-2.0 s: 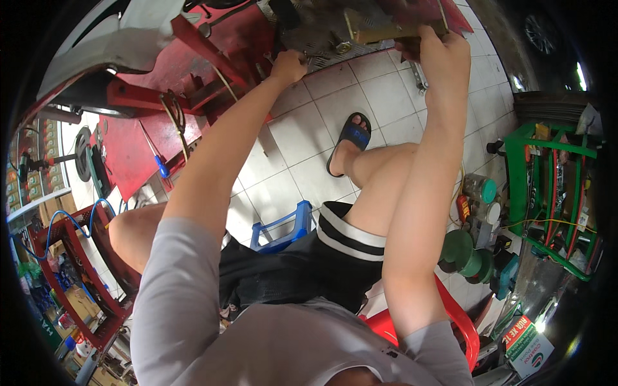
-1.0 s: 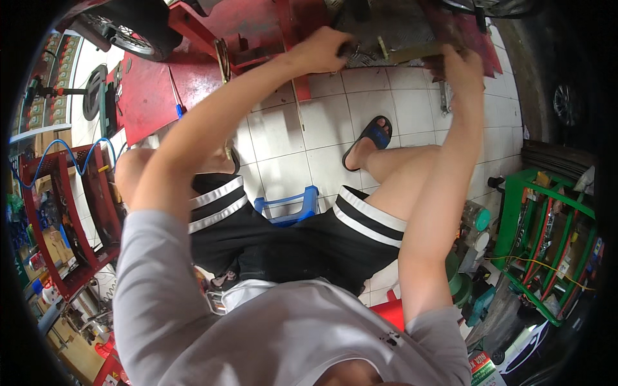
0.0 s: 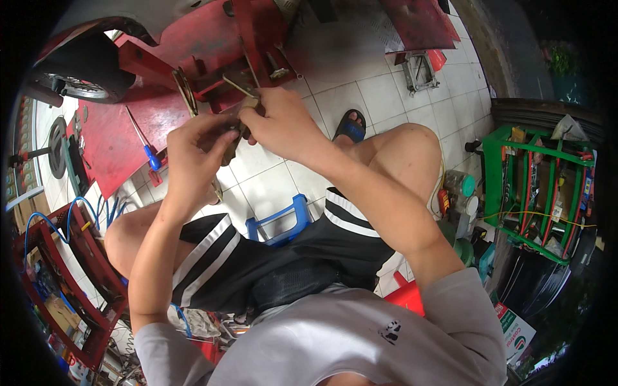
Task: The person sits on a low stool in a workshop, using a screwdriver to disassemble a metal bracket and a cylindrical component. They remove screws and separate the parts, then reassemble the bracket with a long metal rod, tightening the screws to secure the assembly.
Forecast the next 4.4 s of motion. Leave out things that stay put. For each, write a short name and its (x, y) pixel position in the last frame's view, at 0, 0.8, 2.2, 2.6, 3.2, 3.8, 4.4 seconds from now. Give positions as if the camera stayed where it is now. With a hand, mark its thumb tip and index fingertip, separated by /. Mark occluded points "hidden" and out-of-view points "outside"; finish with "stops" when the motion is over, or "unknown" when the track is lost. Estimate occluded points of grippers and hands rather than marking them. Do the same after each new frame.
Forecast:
brass-colored metal bracket: (239, 124) (246, 117) (249, 124) (254, 127) (262, 135) (278, 158) (266, 162)
left hand: (232, 135)/(234, 122) (234, 134)/(237, 120) (234, 131)/(239, 111) (232, 133)/(245, 119) (253, 147)/(250, 134) (273, 169)/(269, 170) (267, 173)/(263, 165)
right hand: (245, 110)/(246, 115) (252, 109)/(255, 114) (265, 107)/(259, 116) (267, 104)/(259, 113) (267, 115)/(262, 131) (277, 140)/(286, 147) (263, 141)/(276, 148)

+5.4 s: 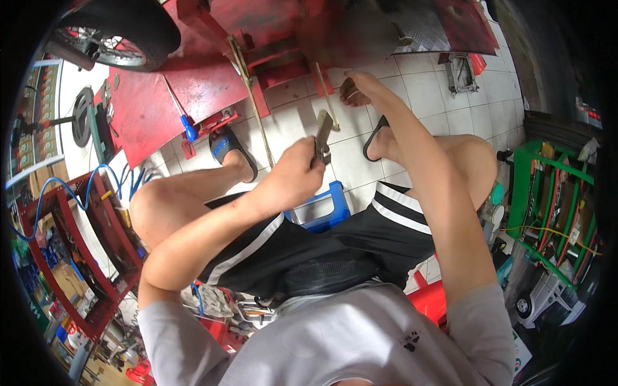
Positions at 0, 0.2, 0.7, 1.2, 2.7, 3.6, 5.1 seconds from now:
brass-colored metal bracket: (321, 143) (330, 154) (336, 153) (342, 146) (354, 132) (352, 129) (346, 129)
long brass-colored metal bar: (323, 85) (323, 85) (323, 85) (323, 85) (337, 72) (337, 72) (326, 69)
left hand: (316, 161)/(322, 154) (322, 172)/(329, 164) (328, 174)/(325, 168) (340, 162)/(340, 153) (338, 153)/(337, 143) (340, 135)/(349, 128) (359, 129)/(341, 148)
right hand: (341, 72)/(337, 92) (336, 58)/(340, 50) (331, 33)/(335, 27) (354, 52)/(360, 45) (354, 79)/(348, 99) (355, 70)/(341, 91) (346, 106)/(337, 113)

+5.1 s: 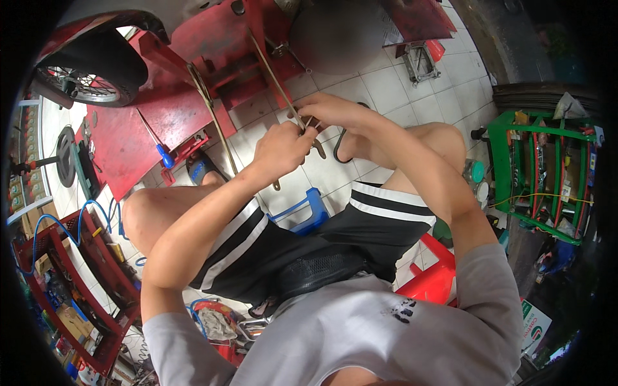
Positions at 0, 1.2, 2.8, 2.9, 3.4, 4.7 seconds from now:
brass-colored metal bracket: (303, 133) (318, 136) (295, 139) (295, 140) (301, 139) (304, 145)
long brass-colored metal bar: (276, 82) (287, 88) (282, 100) (282, 99) (283, 100) (276, 93)
left hand: (313, 130)/(301, 152) (322, 127)/(309, 152) (310, 148)/(302, 142) (308, 150)/(298, 145) (302, 149)/(290, 145) (301, 154)/(298, 134)
right hand: (300, 111)/(293, 121) (336, 48)/(333, 42) (316, 134)/(306, 129) (317, 133)/(306, 128) (316, 134)/(307, 128) (309, 134)/(289, 133)

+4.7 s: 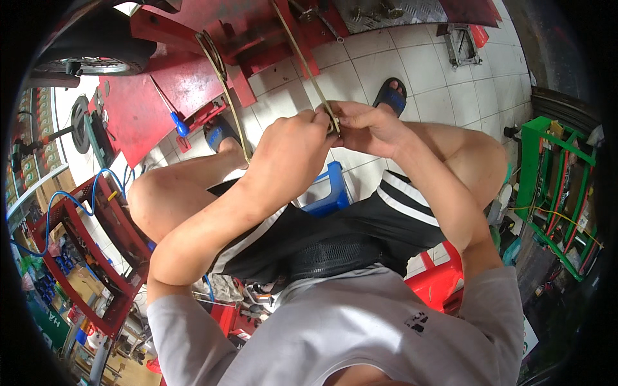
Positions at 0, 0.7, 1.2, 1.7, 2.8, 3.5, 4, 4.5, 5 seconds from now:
brass-colored metal bracket: (330, 129) (288, 153) (298, 145) (292, 147) (311, 142) (311, 143) (321, 137) (321, 138) (329, 132)
long brass-colored metal bar: (303, 63) (301, 84) (298, 63) (295, 41) (310, 74) (308, 74) (308, 73) (309, 74) (311, 80)
left hand: (326, 139)/(325, 115) (314, 21)/(315, 18) (318, 32)/(313, 26) (319, 92)/(318, 79) (320, 128)/(320, 122) (313, 116)/(317, 109) (310, 111)/(314, 98) (316, 110)/(313, 102) (327, 133)/(317, 133)
right hand: (337, 117)/(315, 112) (317, 130)/(301, 119) (309, 134)/(294, 124) (340, 118)/(312, 110) (344, 118)/(310, 111) (345, 119)/(311, 113) (343, 119)/(310, 111) (345, 117)/(313, 109) (347, 119)/(319, 114)

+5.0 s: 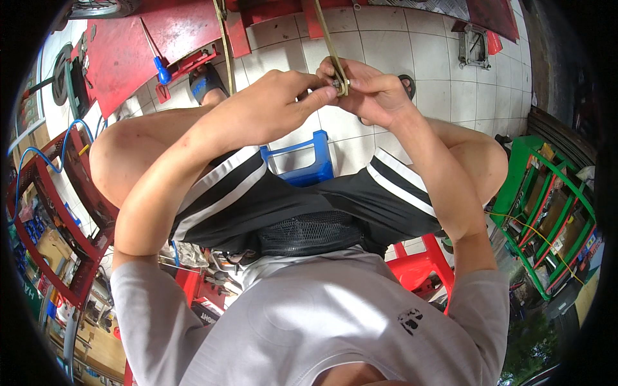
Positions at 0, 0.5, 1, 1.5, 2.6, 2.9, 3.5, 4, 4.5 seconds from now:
brass-colored metal bracket: (333, 94) (332, 94) (318, 96) (320, 96) (326, 94) (322, 97) (310, 98) (296, 101) (288, 104)
long brass-colored metal bar: (325, 34) (327, 35) (324, 28) (324, 32) (325, 34) (325, 33) (316, 20) stops
left hand: (333, 94)/(317, 93) (331, 90)/(319, 85) (327, 76)/(323, 73) (329, 69)/(323, 76) (335, 83)/(324, 79) (338, 84)/(326, 80) (332, 83)/(323, 89) (329, 82)/(322, 86) (336, 84)/(327, 89)
right hand: (359, 83)/(325, 73) (355, 79)/(320, 68) (348, 80)/(315, 68) (349, 79)/(315, 67) (348, 80)/(316, 68) (348, 80)/(315, 68) (339, 83)/(315, 69) (334, 78)/(316, 74) (335, 77)/(318, 73)

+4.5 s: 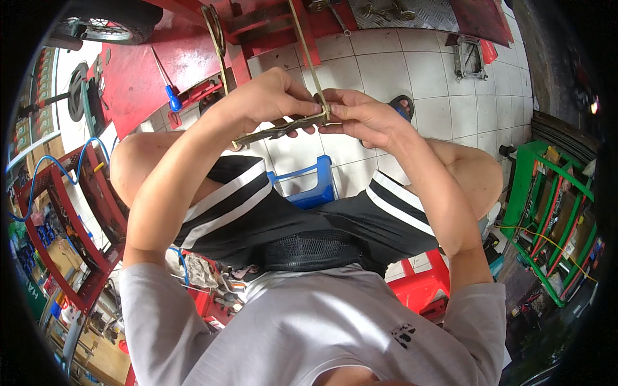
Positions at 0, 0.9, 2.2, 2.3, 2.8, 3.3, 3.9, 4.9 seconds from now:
brass-colored metal bracket: (283, 130) (284, 128) (287, 130) (288, 130) (294, 139) (292, 141) (297, 136) hidden
long brass-colored metal bar: (306, 53) (309, 57) (314, 45) (313, 45) (319, 48) (317, 44) (304, 43) (280, 35)
left hand: (323, 110)/(317, 115) (324, 111)/(320, 113) (349, 120)/(333, 119) (341, 131)/(324, 116) (330, 151)/(326, 118) (342, 137)/(329, 110) (337, 137)/(335, 112) (244, 132)/(248, 127)
right hand: (325, 103)/(311, 101) (326, 105)/(312, 93) (341, 112)/(335, 85) (348, 102)/(339, 82) (398, 25)/(404, 20) (399, 33)/(406, 32) (351, 100)/(345, 107) (287, 136)/(279, 134)

